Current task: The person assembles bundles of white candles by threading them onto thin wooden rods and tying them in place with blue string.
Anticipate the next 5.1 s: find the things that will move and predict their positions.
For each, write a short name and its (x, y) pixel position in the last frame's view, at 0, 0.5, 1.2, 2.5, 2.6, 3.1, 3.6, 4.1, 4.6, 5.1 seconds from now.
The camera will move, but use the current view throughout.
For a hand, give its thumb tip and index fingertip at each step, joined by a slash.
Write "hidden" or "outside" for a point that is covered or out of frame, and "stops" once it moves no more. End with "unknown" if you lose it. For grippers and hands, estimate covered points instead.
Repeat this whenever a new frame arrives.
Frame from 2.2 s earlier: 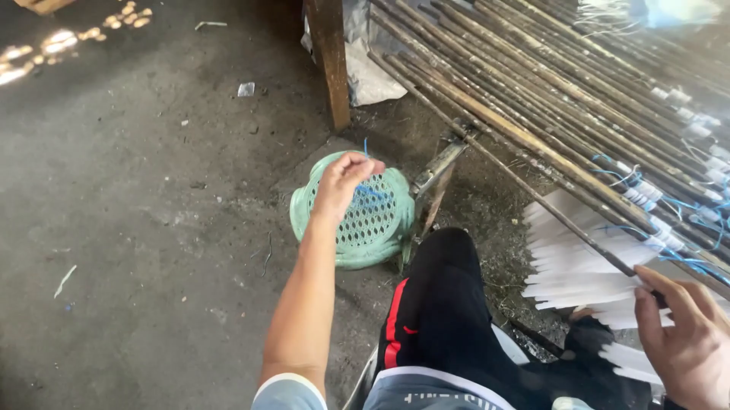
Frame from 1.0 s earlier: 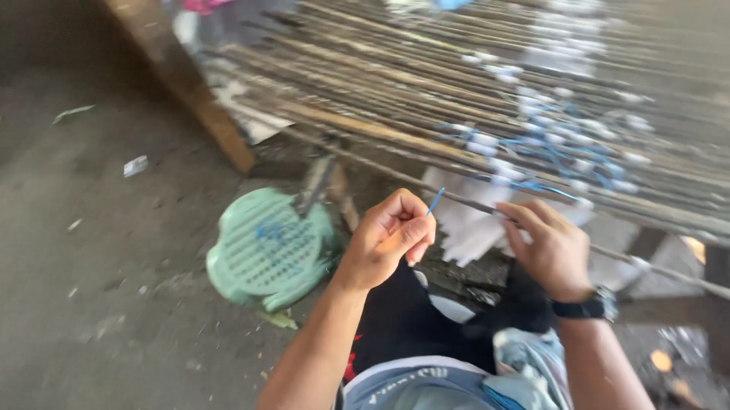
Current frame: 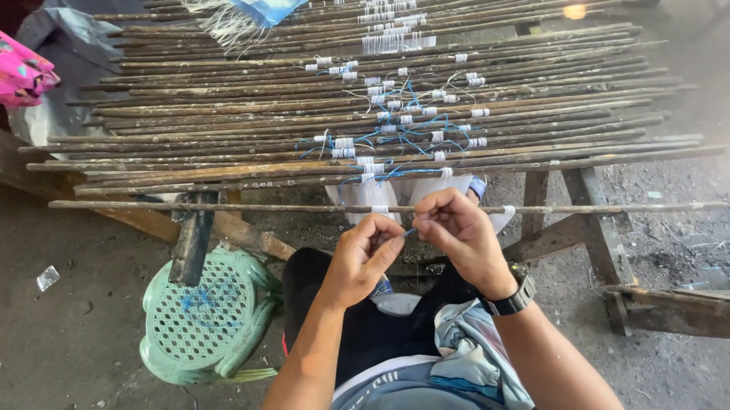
short blue string: (409, 232) (379, 206) hidden hidden hidden hidden hidden hidden hidden hidden
thin wooden rod: (390, 208) (390, 208) (363, 211) (370, 212) (371, 211) (369, 211) (376, 209) (385, 208) stops
bundle of white candles: (386, 219) (386, 219) (368, 237) (374, 241) (376, 239) (369, 243) (378, 238) (385, 239) stops
left hand: (400, 240)/(402, 241) (361, 206)/(360, 211) (339, 195)/(335, 201) (349, 199)/(342, 205) (349, 199)/(343, 206) (349, 201)/(342, 207) (360, 213)/(354, 219) (373, 212)/(360, 208) (367, 211)/(367, 216) (365, 212)/(367, 217)
right hand: (421, 224)/(418, 209) (398, 199)/(395, 189) (359, 211)/(390, 212) (371, 215)/(395, 214) (376, 212)/(394, 211) (376, 210)/(378, 206) (390, 202)/(405, 210) (390, 202)/(403, 210) stops

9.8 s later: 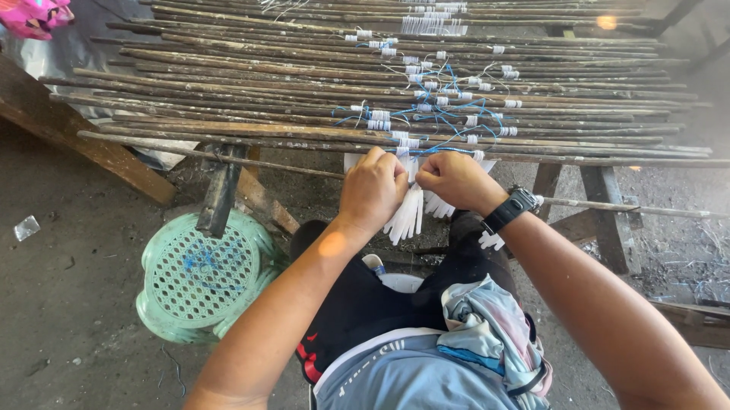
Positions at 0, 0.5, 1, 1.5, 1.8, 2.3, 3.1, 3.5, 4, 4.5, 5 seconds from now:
short blue string: hidden hidden hidden hidden (431, 166) (429, 224) (431, 214) (400, 188) (416, 215) (414, 223) (389, 205)
left hand: (400, 175)/(395, 180) (407, 179)/(399, 182) (409, 179)/(403, 183) (409, 175)/(405, 177) (422, 156)/(421, 162) (273, 197)/(273, 200) (428, 216)/(425, 216) (381, 189)/(378, 196) (405, 214)/(405, 214) (403, 223)/(403, 225) (378, 204)/(377, 209)
right hand: (415, 175)/(427, 183) (417, 176)/(428, 183) (416, 175)/(426, 182) (420, 173)/(424, 179) (416, 176)/(400, 138) (519, 224)/(508, 224) (437, 212)/(438, 215) (464, 177)/(463, 168) (420, 220)/(425, 208) (425, 222)/(433, 221) (454, 192)/(462, 188)

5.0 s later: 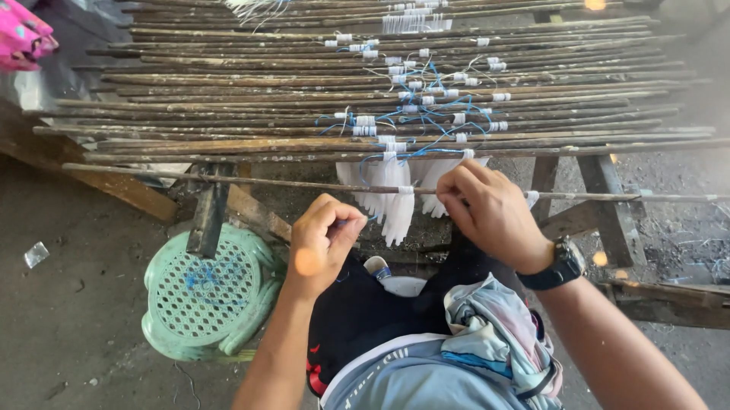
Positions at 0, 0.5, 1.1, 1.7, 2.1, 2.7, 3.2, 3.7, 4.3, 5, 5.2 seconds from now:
short blue string: (372, 216) (349, 188) (349, 188) hidden hidden hidden hidden hidden hidden hidden hidden
thin wooden rod: (401, 190) (394, 187) (396, 188) (406, 185) (406, 186) (402, 187) (403, 185) (410, 183) stops
left hand: (360, 217)/(359, 222) (364, 187)/(359, 189) (364, 191)/(362, 193) (376, 181)/(373, 187) (390, 169)/(384, 180) (381, 171)/(380, 179) (383, 174)/(386, 178) (390, 175)/(392, 181) (392, 173)/(397, 180) (389, 175)/(394, 175) (391, 178)/(393, 174)
right hand: (439, 198)/(446, 193) (410, 183)/(410, 188) (410, 187)/(416, 189) (414, 184)/(419, 181) (423, 177)/(408, 180) (415, 180)/(414, 187) (410, 178)/(419, 182) stops

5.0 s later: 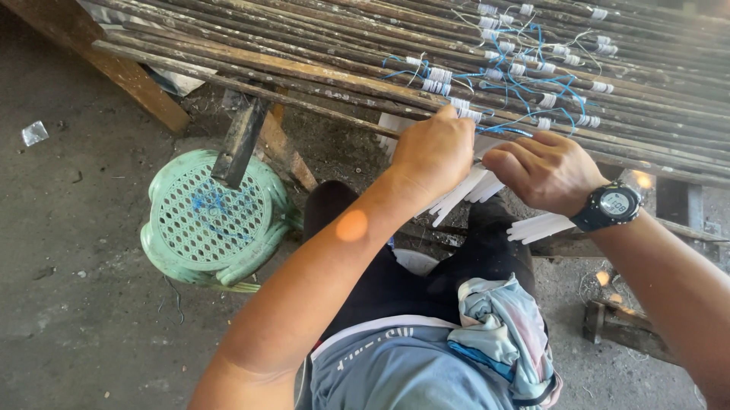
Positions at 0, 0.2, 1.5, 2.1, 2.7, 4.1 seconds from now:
left hand: (459, 147)/(461, 148) (459, 150)/(460, 147) (455, 149)/(467, 154) (466, 150)/(473, 156) (467, 151)/(477, 160) (466, 150)/(479, 156)

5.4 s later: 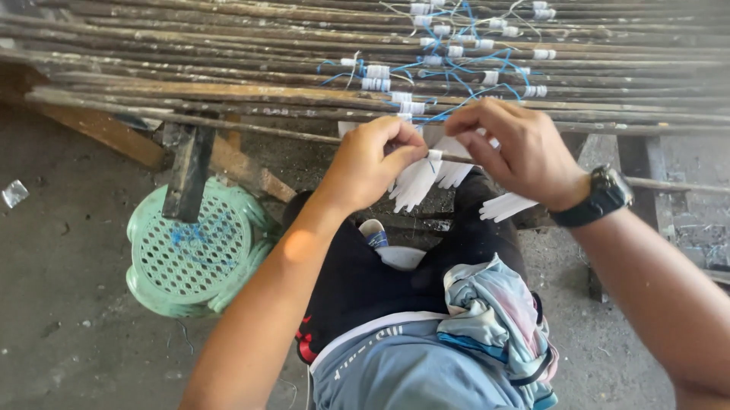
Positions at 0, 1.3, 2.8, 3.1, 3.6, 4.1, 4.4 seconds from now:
thin wooden rod: (433, 155) (438, 157) (405, 149) (405, 150) (412, 153) (402, 159) (413, 158)
bundle of white candles: (417, 183) (430, 188) (415, 184) (414, 189) (414, 191) (405, 200) (412, 196)
left hand: (423, 149)/(421, 145) (390, 148)/(382, 153) (398, 151)/(387, 154) (396, 155)/(385, 159) (395, 156)/(383, 162) stops
right hand: (458, 133)/(452, 128) (467, 157)/(466, 158) (424, 148)/(458, 152) (425, 154)/(459, 155) (444, 149)/(452, 152) (435, 161)/(444, 150) (449, 151)/(466, 150)

